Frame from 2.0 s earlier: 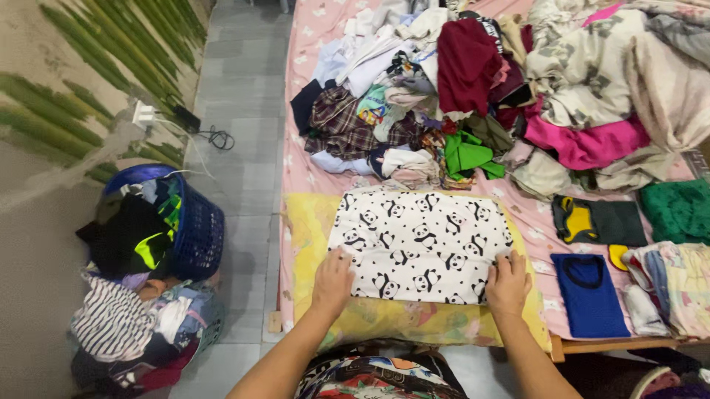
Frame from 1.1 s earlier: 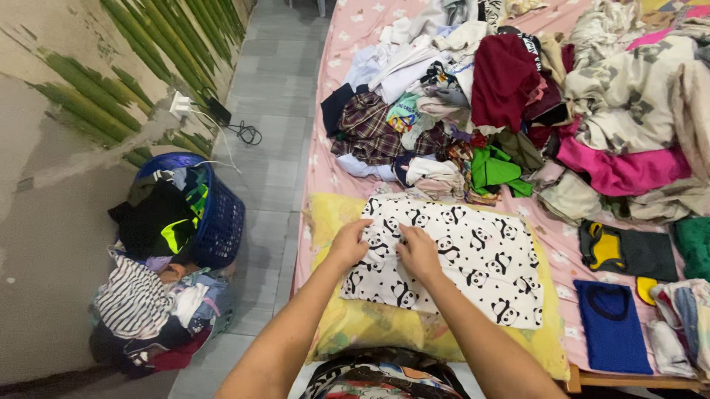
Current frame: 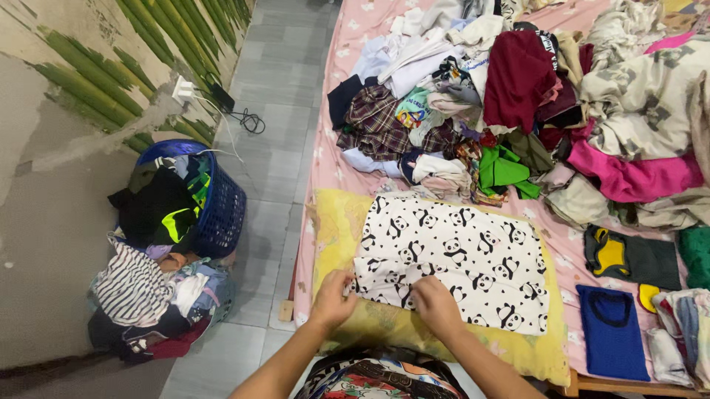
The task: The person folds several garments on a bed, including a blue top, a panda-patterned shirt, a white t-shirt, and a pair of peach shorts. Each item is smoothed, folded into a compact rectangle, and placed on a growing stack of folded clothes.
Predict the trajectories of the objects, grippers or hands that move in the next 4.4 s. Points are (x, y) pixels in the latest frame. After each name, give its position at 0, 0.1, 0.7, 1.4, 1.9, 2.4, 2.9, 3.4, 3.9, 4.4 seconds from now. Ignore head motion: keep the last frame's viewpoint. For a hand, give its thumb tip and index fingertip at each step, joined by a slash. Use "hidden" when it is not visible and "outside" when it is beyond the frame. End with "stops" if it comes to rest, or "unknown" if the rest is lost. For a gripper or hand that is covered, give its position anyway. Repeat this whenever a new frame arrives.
panda-patterned shirt: (453, 264) (454, 264) (455, 260) (451, 262) (439, 260) (434, 266) (434, 263) (442, 278) (439, 279) (449, 257)
left hand: (353, 292)/(352, 277) (359, 277)/(353, 272) (360, 260)/(352, 261) (384, 304)/(382, 271) (377, 208)/(362, 201) (374, 197)/(368, 190) (373, 190)/(368, 182) (375, 255)/(375, 244) (358, 248)/(359, 248) (374, 175)/(369, 171)
right hand: (413, 294)/(413, 290) (416, 281)/(419, 280) (402, 276)/(409, 280) (400, 312)/(397, 280) (455, 261)/(458, 236) (506, 229)/(506, 230) (527, 232)/(524, 234) (541, 291)/(536, 283) (542, 304)/(540, 299) (540, 250)/(543, 238)

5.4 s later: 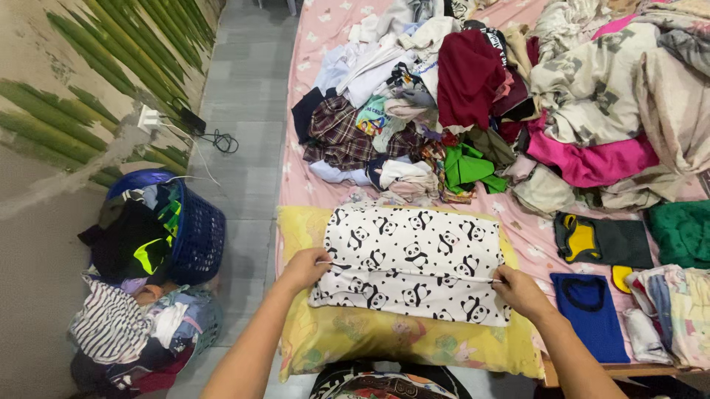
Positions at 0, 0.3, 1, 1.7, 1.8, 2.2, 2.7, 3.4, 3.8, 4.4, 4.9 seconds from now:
panda-patterned shirt: (413, 264) (413, 261) (409, 259) (416, 265) (417, 265) (412, 261) (410, 259) (414, 262) (413, 270) (415, 276) (416, 278)
left hand: (328, 268)/(328, 264) (341, 260)/(347, 248) (321, 280)/(320, 274) (343, 280)/(338, 274) (340, 284)/(335, 277) (340, 264)/(336, 256) (359, 298)/(342, 265) (343, 264)/(324, 239) (351, 209)/(342, 209) (344, 276)/(343, 244) (347, 286)/(349, 261)
right hand: (495, 286)/(498, 283) (476, 273)/(478, 259) (495, 294)/(496, 294) (454, 286)/(456, 275) (459, 286)/(462, 282) (458, 284)/(462, 278) (479, 269)/(488, 269) (485, 277)/(495, 254) (463, 231)/(464, 213) (494, 289)/(487, 279) (415, 285)/(414, 268)

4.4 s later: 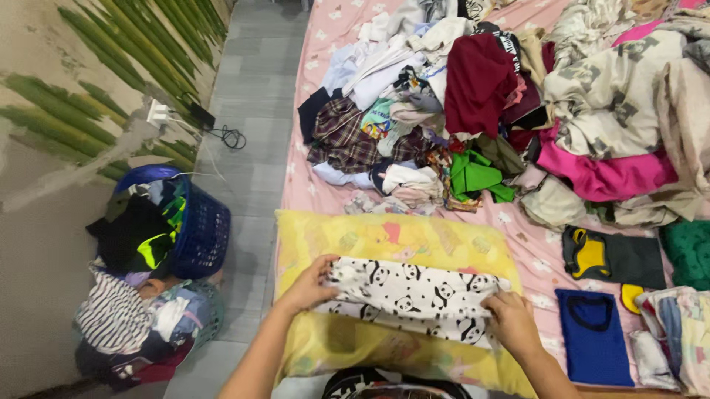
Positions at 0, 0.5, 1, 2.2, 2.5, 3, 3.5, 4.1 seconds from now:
left hand: (338, 293)/(338, 259) (341, 302)/(345, 276) (333, 292)/(336, 286) (335, 297)/(332, 285) (326, 276)/(317, 265) (372, 303)/(366, 272) (368, 298)/(359, 264) (377, 307)/(368, 272)
right hand: (493, 316)/(486, 304) (410, 305)/(411, 287) (377, 297)/(378, 293) (344, 263)/(348, 263) (336, 307)/(334, 284) (492, 295)/(499, 295) (528, 288)/(524, 289) (485, 307)/(497, 304)

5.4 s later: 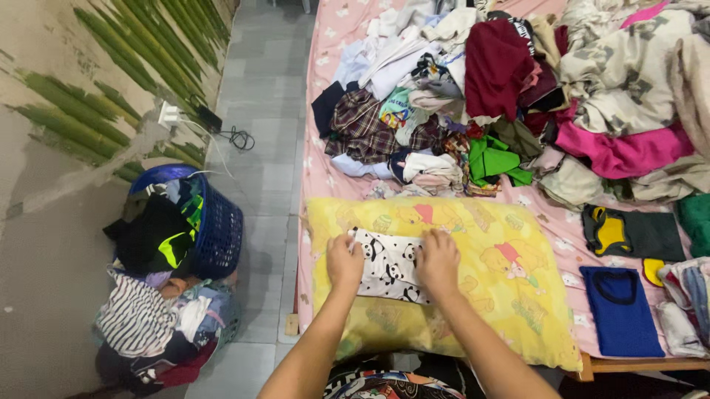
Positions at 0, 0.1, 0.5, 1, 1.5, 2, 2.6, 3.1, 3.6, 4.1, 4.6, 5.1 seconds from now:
panda-patterned shirt: (390, 266) (394, 267) (392, 268) (391, 267) (394, 265) (395, 269) (547, 279) outside outside outside outside outside
left hand: (359, 243)/(351, 237) (360, 249)/(351, 246) (351, 248)/(345, 251) (361, 281)/(346, 282) (386, 261)/(384, 245) (366, 263)/(345, 238) (456, 235)/(499, 235) (619, 228)/(654, 244) (705, 263)/(692, 248) (670, 306)/(693, 274) (644, 268)/(653, 241) (477, 206)/(468, 178)
right hand: (418, 251)/(423, 238) (423, 244)/(429, 243) (429, 245)/(436, 246) (425, 259)/(432, 246) (392, 271)/(392, 248) (423, 269)/(448, 251) (552, 336)/(549, 320) (691, 328)/(682, 317) outside (670, 304)/(701, 298) (653, 292)/(690, 280) (487, 196)/(490, 185)

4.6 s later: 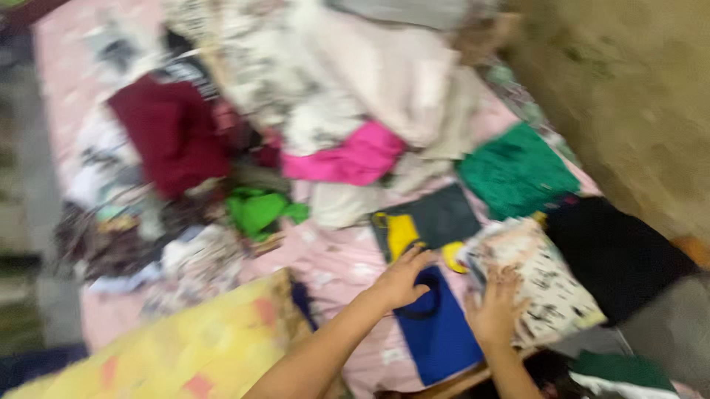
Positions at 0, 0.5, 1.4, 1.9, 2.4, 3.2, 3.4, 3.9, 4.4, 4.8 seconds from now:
white t-shirt: (202, 255) (202, 255) (81, 266) outside outside outside outside outside outside outside
left hand: (425, 290)/(428, 252) (220, 314)/(203, 286) (169, 329)/(161, 306) (73, 394)/(54, 360) (184, 395)/(170, 373) (156, 356)/(136, 335) (180, 344)/(152, 318) (142, 379)/(162, 355) (162, 352)/(175, 343) outside
right hand: (463, 295)/(492, 267) (254, 278)/(259, 259) (110, 211)/(108, 213) outside (238, 354)/(232, 328) (244, 353)/(251, 338) (257, 385)/(261, 373) (245, 331)/(252, 304) (306, 329)/(314, 322) (197, 288)/(191, 282)

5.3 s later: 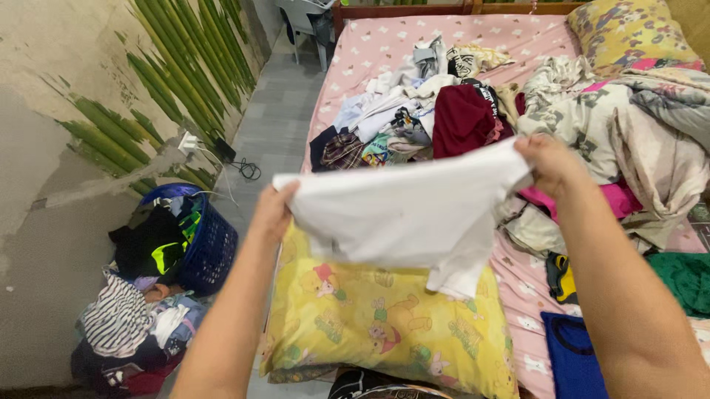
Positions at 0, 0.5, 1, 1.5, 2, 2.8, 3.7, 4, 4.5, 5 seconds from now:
white t-shirt: (405, 216) (398, 237) (395, 271) (388, 271) (394, 258) (396, 268) (397, 273) (398, 272) (408, 241) (388, 266)
left hand: (297, 185)/(300, 179) (294, 253)/(296, 246) (301, 286)/(302, 286) (309, 270)/(303, 270) (305, 238)/(308, 234) (285, 289)/(287, 284) (315, 292)/(319, 288) (315, 295)/(318, 290) (307, 228)/(313, 223) (293, 278)/(294, 273)
right hand: (515, 142)/(510, 146) (508, 252)/(505, 249) (485, 341)/(488, 338) (433, 271)/(437, 258) (455, 233)/(455, 237) (536, 320)/(533, 309) (492, 288)/(491, 282) (498, 301)/(502, 307) (522, 224)/(516, 228) (488, 288)/(496, 284)

